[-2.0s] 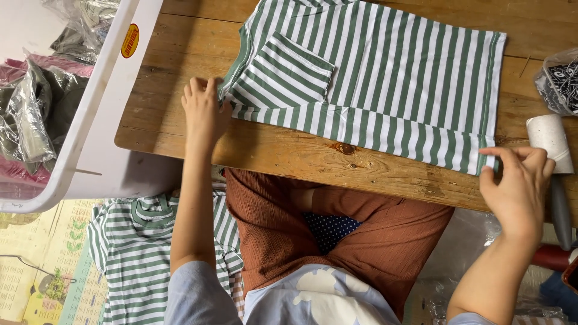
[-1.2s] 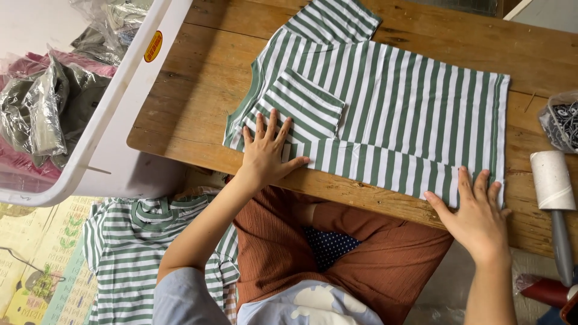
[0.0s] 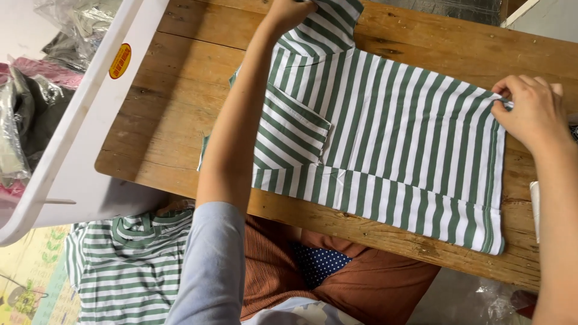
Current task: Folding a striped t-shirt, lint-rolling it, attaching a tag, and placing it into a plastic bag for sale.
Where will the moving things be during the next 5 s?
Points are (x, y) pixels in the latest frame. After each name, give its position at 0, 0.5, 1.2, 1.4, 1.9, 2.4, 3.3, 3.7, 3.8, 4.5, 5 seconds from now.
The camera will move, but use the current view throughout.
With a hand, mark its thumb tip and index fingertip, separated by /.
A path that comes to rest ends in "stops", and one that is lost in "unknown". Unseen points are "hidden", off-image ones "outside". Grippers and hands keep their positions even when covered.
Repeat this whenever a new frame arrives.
green and white striped t-shirt: (366, 140) (373, 162) (365, 168) (367, 163) (369, 160) (366, 159) (366, 158) (364, 154) (364, 154) (374, 143) (362, 143)
left hand: (309, 8)/outside (250, 136)/(258, 118) (248, 118)/(244, 92) (250, 76)/(237, 61) (253, 74)/(252, 57) (253, 79)/(258, 67) (255, 80)/(257, 65) (247, 75)/(248, 57) (247, 73)/(247, 55) (264, 43)/(260, 41) (312, 86)/(303, 53)
right hand: (500, 105)/(501, 94) (503, 165)/(492, 158) (499, 184)/(507, 166) (518, 170)/(525, 158) (515, 162)/(521, 149) (502, 164)/(515, 142) (505, 154)/(519, 135) (513, 156)/(518, 140) (514, 157)/(518, 140) (515, 133)/(514, 119) (464, 147)/(496, 123)

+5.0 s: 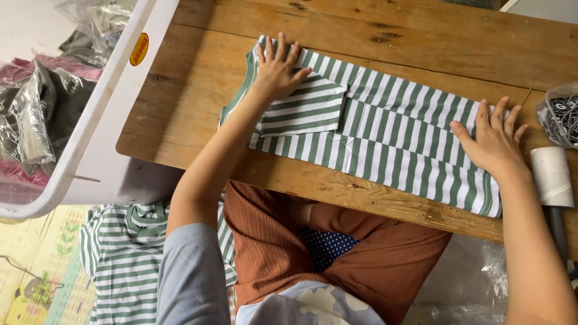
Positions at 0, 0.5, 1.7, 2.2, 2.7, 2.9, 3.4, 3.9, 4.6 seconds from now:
green and white striped t-shirt: (361, 125) (365, 128) (355, 124) (369, 127) (282, 120) (288, 115) (287, 117) (298, 116) (323, 81)
left hand: (314, 72)/(304, 43) (372, 104)/(363, 74) (483, 211)/(489, 208) (494, 171)/(498, 155) (243, 110)/(257, 108) (224, 125)/(242, 114) (239, 149)/(225, 121) (291, 132)/(264, 106) (310, 69)/(306, 75)
right hand: (455, 121)/(483, 101) (451, 129)/(473, 104) (489, 121)/(495, 112) (553, 37)/(543, 17) unknown

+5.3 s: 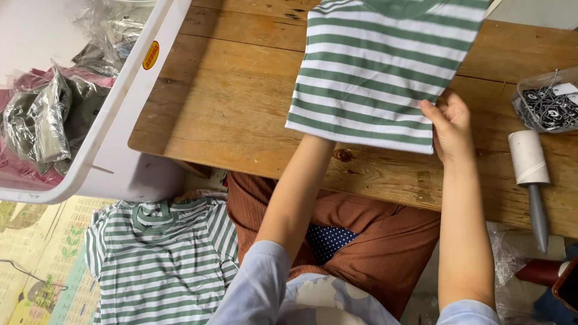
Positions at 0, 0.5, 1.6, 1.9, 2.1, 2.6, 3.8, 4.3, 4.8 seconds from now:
green and white striped t-shirt: (379, 72) (358, 101) (351, 128) stops
black and white tag string: hidden hidden hidden hidden (567, 68) (357, 76) (377, 80) stops
left hand: (296, 67)/(305, 70) (331, 97)/(311, 64) (330, 156)/(321, 119) (331, 157)/(320, 119) (334, 154)/(323, 119) (347, 86)/(348, 81) (350, 81)/(348, 78) stops
right hand: (423, 104)/(428, 89) (394, 140)/(413, 112) (544, 93)/(543, 90) outside outside (366, 82)/(361, 76) (361, 73)/(360, 71) (360, 78)/(360, 74) (360, 78)/(360, 78)

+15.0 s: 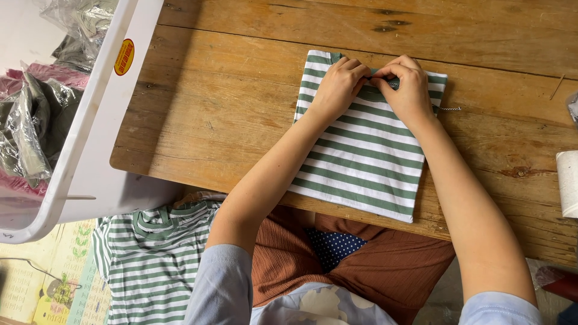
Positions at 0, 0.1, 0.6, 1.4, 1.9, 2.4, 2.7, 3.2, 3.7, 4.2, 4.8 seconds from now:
black and white tag string: (393, 82) (392, 83) (388, 81) (390, 82) (384, 80) (384, 83) (398, 89) (397, 93) (398, 94) (396, 97) (388, 78)
black hang tag with white logo: hidden hidden hidden hidden hidden hidden hidden hidden outside outside (368, 73)
left hand: (364, 80)/(367, 76) (364, 79)/(367, 76) (361, 79)/(365, 74) (357, 81)/(361, 72) (358, 75)/(363, 75) (354, 81)/(362, 80) (358, 81)/(364, 78) (360, 82)/(368, 74) (359, 83)/(367, 77) (359, 77)/(362, 70) (358, 69)/(360, 60)
right hand: (375, 82)/(377, 77) (375, 81)/(377, 77) (374, 81)/(374, 73) (374, 81)/(378, 78) (376, 79)/(379, 76) (373, 82)/(375, 78) (483, 47)/(483, 38) outside outside outside (375, 77)/(375, 60)

